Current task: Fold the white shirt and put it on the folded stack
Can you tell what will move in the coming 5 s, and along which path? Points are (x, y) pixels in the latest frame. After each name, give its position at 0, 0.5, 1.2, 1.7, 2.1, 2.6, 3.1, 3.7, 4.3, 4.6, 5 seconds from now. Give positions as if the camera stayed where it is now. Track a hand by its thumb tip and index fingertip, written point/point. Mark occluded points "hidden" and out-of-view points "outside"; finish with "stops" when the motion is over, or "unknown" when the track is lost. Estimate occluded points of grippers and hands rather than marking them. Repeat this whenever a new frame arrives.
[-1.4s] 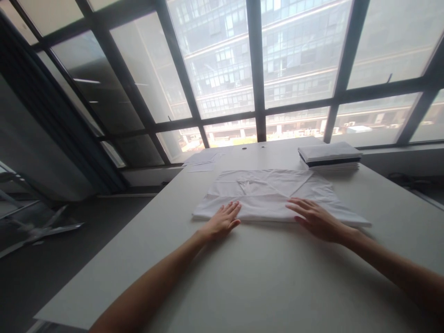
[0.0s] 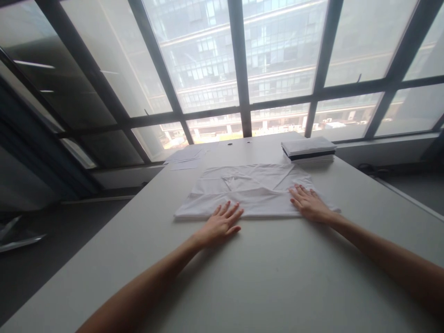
white shirt: (253, 191) (255, 192) (255, 192) (254, 192) (253, 196) (249, 201) (248, 202) (242, 202) stops
left hand: (241, 227)/(244, 211) (217, 207)/(216, 197) (217, 208)/(219, 196) (226, 216)/(227, 202) (228, 217)/(225, 218) (247, 230)/(251, 212) stops
right hand: (292, 200)/(289, 189) (294, 201)/(290, 191) (290, 196)/(283, 185) (278, 219)/(267, 207) (277, 212)/(274, 214) (252, 219)/(245, 205) (284, 199)/(280, 188) (241, 214)/(238, 199) (318, 192)/(316, 178) (275, 187)/(272, 174) (245, 223)/(240, 205)

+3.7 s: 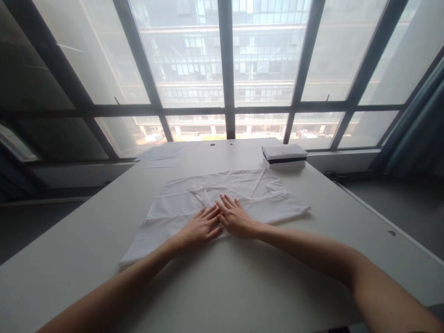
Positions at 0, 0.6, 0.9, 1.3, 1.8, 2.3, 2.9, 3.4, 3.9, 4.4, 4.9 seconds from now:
white shirt: (219, 203) (218, 202) (216, 205) (219, 203) (226, 204) (231, 205) (235, 212) (233, 214) (234, 219) (232, 214) (233, 222)
left hand: (222, 230)/(227, 213) (221, 229)/(226, 212) (221, 229)/(226, 212) (222, 231)/(228, 211) (223, 231)/(227, 214) (169, 236)/(169, 219) (159, 233)/(161, 216) (183, 187)/(183, 183) (178, 181)/(177, 181) (165, 178)/(163, 180) (161, 217)/(167, 217)
right hand: (217, 216)/(215, 200) (290, 194)/(289, 181) (253, 188)/(251, 176) (222, 224)/(217, 206) (241, 219)/(237, 202) (241, 220)/(237, 204) (250, 216)/(247, 203) (264, 178)/(262, 173) (265, 179)/(261, 177) (271, 175)/(270, 175) (277, 191)/(276, 196)

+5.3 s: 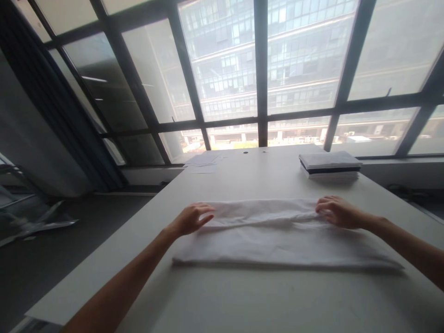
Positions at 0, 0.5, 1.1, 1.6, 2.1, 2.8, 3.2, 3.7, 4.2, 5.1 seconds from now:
white shirt: (271, 232) (270, 230) (270, 229) (272, 230) (270, 230) (270, 231) (269, 223) stops
left hand: (214, 216)/(218, 211) (243, 209)/(247, 199) (259, 213)/(263, 199) (248, 209)/(248, 198) (232, 221)/(238, 206) (203, 209)/(206, 211) (211, 180)/(214, 174) (238, 201)/(234, 195) (236, 202)/(241, 201) (242, 223)/(243, 207)
right hand: (324, 212)/(319, 214) (291, 207)/(285, 198) (278, 208)/(272, 197) (275, 216)/(268, 204) (284, 215)/(278, 208) (316, 199)/(319, 202) (306, 178)/(304, 176) (258, 193)/(255, 191) (255, 196)/(251, 197) (254, 213)/(248, 203)

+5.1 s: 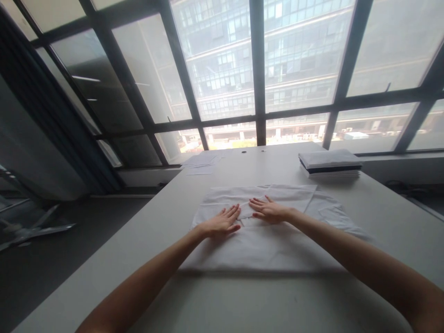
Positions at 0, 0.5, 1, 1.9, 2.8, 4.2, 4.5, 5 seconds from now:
left hand: (241, 228)/(243, 210) (225, 200)/(226, 191) (216, 192)/(217, 189) (242, 213)/(252, 214) (246, 216)/(251, 216) (218, 188)/(217, 185) (213, 186)/(211, 188) (200, 195)/(198, 196)
right hand: (253, 216)/(247, 206) (291, 184)/(287, 180) (300, 186)/(296, 184) unknown

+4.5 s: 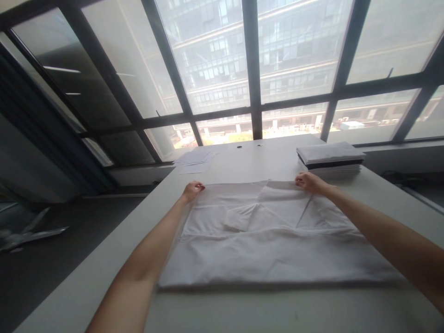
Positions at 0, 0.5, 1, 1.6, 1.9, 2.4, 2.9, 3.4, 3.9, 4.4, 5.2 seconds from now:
white shirt: (265, 231) (266, 237) (265, 240) (266, 235) (265, 235) (268, 235) (264, 236) (269, 237) (262, 230) (251, 226) (249, 228)
left hand: (206, 187)/(204, 188) (190, 199)/(188, 199) (188, 233)/(191, 234) (264, 218)/(265, 206) (265, 221)/(264, 206) (246, 213)/(247, 202) (196, 204)/(199, 198) (220, 222)/(219, 210) (214, 218)/(215, 206) (212, 209)/(212, 199) (260, 215)/(266, 214)
right hand: (296, 183)/(297, 185) (313, 191)/(311, 191) (322, 220)/(319, 221) (261, 207)/(262, 196) (276, 209)/(275, 198) (307, 203)/(307, 192) (308, 204)/(309, 193) (309, 204)/(307, 195) (303, 200)/(304, 192) (277, 198)/(275, 189) (262, 216)/(264, 218)

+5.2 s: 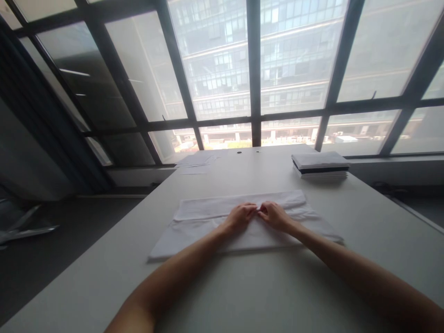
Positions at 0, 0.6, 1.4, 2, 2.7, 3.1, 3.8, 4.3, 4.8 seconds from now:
right hand: (259, 213)/(261, 214) (263, 207)/(259, 202) (265, 208)/(259, 208) (262, 207)/(262, 201) (293, 193)/(296, 187) (292, 194)/(295, 188) (267, 206)/(263, 200) (261, 210)/(260, 213) (260, 213)/(261, 216)

